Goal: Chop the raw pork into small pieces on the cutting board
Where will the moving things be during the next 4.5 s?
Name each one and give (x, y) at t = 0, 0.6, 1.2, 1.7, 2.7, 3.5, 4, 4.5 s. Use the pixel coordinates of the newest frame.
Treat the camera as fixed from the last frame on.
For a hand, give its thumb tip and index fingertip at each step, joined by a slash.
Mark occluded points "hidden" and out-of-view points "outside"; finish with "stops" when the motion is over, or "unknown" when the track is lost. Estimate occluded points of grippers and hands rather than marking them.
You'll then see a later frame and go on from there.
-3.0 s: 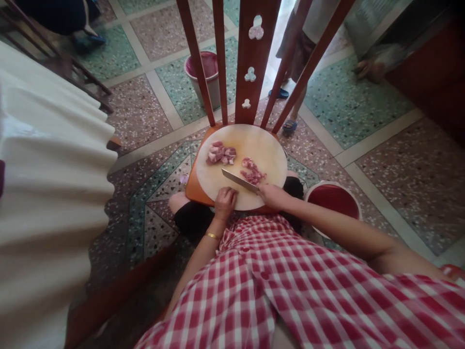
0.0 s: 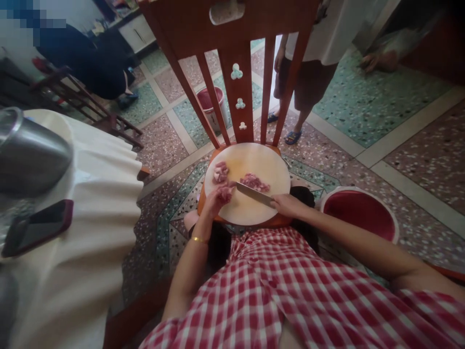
kitchen knife: (256, 196) (260, 191) (250, 201) (244, 200) (233, 197) (244, 200) (253, 203) (250, 191)
handful of raw pork chunks: (225, 194) (235, 197) (239, 202) stops
left hand: (224, 188)/(229, 185) (240, 198)/(237, 193) (241, 205)/(241, 200) (245, 207)/(246, 202) (244, 205)/(243, 201) (243, 206)/(242, 202) (244, 205)/(244, 204) (235, 203)/(238, 199)
right hand: (272, 202)/(273, 204) (273, 201)/(275, 202) (266, 210)/(264, 207) (264, 212)/(257, 200) (252, 207)/(246, 199) (264, 212)/(259, 205) (266, 212)/(263, 206) (265, 199)/(266, 198)

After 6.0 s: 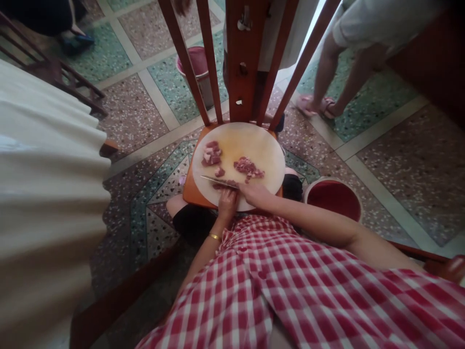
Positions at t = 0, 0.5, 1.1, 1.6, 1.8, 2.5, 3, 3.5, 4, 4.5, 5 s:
kitchen knife: (222, 182) (244, 178) (226, 184) (245, 175) (244, 179) (240, 189) (221, 185) (231, 186) (244, 182) (215, 181) (237, 189)
small raw pork piece: (217, 186) (217, 186) (217, 186) (213, 184) (201, 180) stops
left hand: (237, 193)/(240, 189) (238, 194)/(239, 188) (236, 193)/(239, 191) (221, 189)/(224, 185) (213, 185)/(214, 181) (236, 195)/(237, 191) (235, 193)/(236, 190) (235, 193)/(236, 189) (236, 192)/(237, 189) (235, 192)/(235, 191) (233, 195)/(234, 191)
right hand: (247, 193)/(241, 187) (262, 192)/(261, 192) (251, 196)/(244, 188) (265, 188)/(263, 186) (264, 192)/(263, 190) (266, 204)/(258, 195) (248, 194)/(244, 190) (252, 196)/(247, 190) (263, 196)/(261, 192) (241, 192)/(236, 188) (258, 201)/(255, 194)

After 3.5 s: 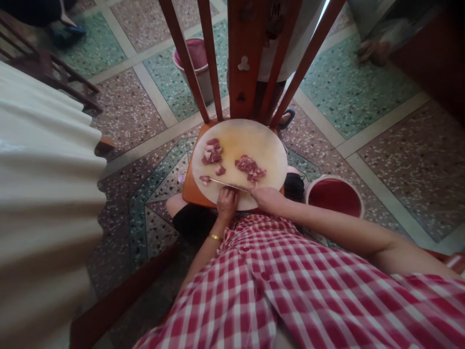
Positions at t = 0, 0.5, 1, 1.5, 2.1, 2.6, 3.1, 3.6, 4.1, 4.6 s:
kitchen knife: (232, 186) (245, 182) (215, 181) (238, 189) (241, 187) (218, 184) (251, 171) (250, 177) (240, 182) (242, 175)
left hand: (236, 193)/(237, 189) (237, 192)/(238, 189) (236, 192)/(236, 191) (234, 195)/(235, 191) (234, 194)/(235, 191) (234, 194)/(234, 191) (234, 192)/(235, 190) (245, 189)/(243, 184) (243, 189)/(244, 186) (247, 189)/(243, 183)
right hand: (253, 196)/(248, 190) (265, 196)/(262, 192) (242, 192)/(236, 188) (260, 201)/(257, 194) (257, 198)/(253, 189) (243, 194)/(240, 192) (272, 180)/(269, 177) (267, 190)/(268, 190) (263, 195)/(258, 190) (257, 188)/(257, 185)

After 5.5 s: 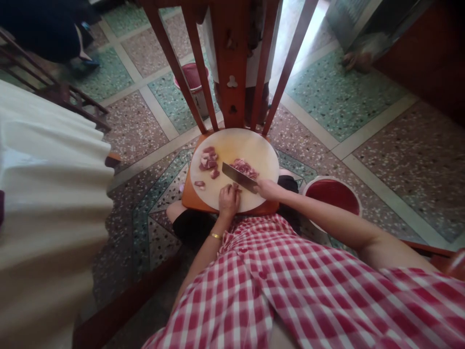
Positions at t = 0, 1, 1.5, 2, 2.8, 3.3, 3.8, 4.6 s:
kitchen knife: (240, 177) (222, 173) (243, 185) (227, 178) (226, 182) (242, 192) (243, 176) (222, 182)
raw pork chunk: (215, 174) (215, 174) (215, 174) (215, 174) (215, 174) (215, 174) (220, 179) (228, 187)
left hand: (238, 192)/(237, 187) (240, 191)/(242, 188) (240, 191)/(240, 189) (240, 191)/(240, 189) (238, 192)/(240, 190) (216, 191)/(220, 186) unknown
right hand: (252, 188)/(254, 187) (239, 185)/(241, 184) (259, 195)/(259, 195) (245, 189)/(245, 187) (246, 191)/(244, 189) (259, 198)/(261, 200) (259, 185)/(260, 185) (245, 193)/(240, 189)

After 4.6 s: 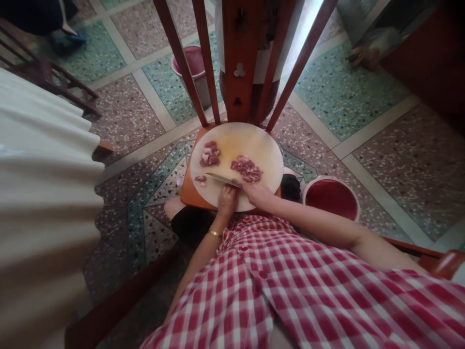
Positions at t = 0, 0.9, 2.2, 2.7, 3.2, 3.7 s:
kitchen knife: (225, 179) (221, 180) (234, 185) (239, 176) (215, 181) (243, 183)
left hand: (237, 190)/(240, 185) (237, 190)/(238, 186) (235, 192)/(238, 188) (236, 192)/(238, 188) (235, 193)/(237, 190) (226, 189)/(229, 185)
right hand: (248, 192)/(243, 187) (246, 190)/(241, 186) (252, 194)/(249, 192) (258, 189)/(257, 188) (240, 190)/(237, 188) (260, 190)/(261, 189)

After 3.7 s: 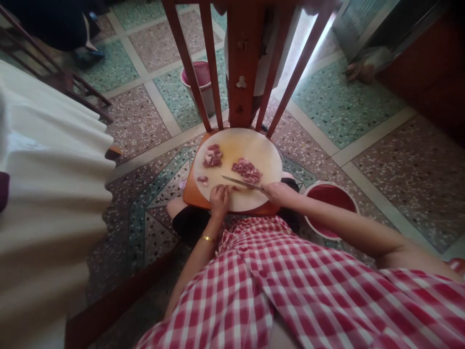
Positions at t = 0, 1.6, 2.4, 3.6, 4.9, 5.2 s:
kitchen knife: (243, 184) hidden (241, 181) (242, 178) (236, 179) (221, 172)
small raw pork piece: (203, 179) (203, 180) (216, 184) (238, 185) (234, 184) (234, 183)
left hand: (227, 190)/(230, 185) (202, 186)/(207, 180) (218, 185)/(219, 182) (242, 189)/(244, 186) (240, 186)/(241, 184) (239, 187)/(240, 188)

